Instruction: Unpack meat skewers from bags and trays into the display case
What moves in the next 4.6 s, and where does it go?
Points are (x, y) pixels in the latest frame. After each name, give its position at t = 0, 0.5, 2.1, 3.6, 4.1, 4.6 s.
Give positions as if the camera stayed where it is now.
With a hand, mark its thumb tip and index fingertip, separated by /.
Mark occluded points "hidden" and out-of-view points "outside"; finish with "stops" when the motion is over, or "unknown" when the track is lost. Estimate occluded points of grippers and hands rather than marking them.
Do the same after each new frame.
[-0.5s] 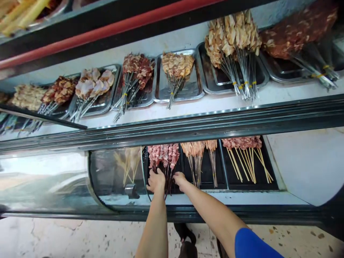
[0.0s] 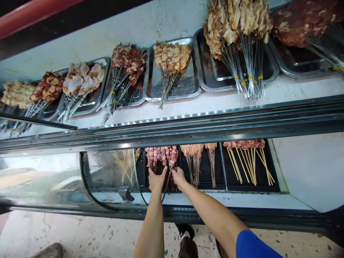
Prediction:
left hand: (167, 168)/(149, 168) (167, 170)/(148, 170) (164, 171)/(159, 168) (162, 170)/(158, 168) (158, 169)/(148, 168) (152, 171)/(152, 171)

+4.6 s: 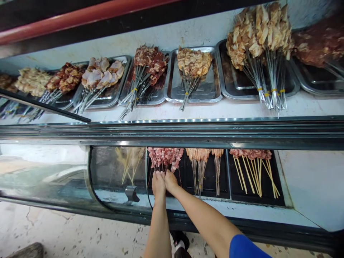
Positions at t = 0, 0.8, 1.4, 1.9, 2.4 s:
left hand: (157, 172)/(156, 172) (163, 173)/(163, 171) (154, 170)/(149, 173) (161, 171)/(155, 169) (166, 179)/(167, 177)
right hand: (163, 172)/(164, 174) (167, 172)/(167, 175) (178, 172)/(180, 170) (175, 180)/(173, 183) (169, 177)/(166, 179)

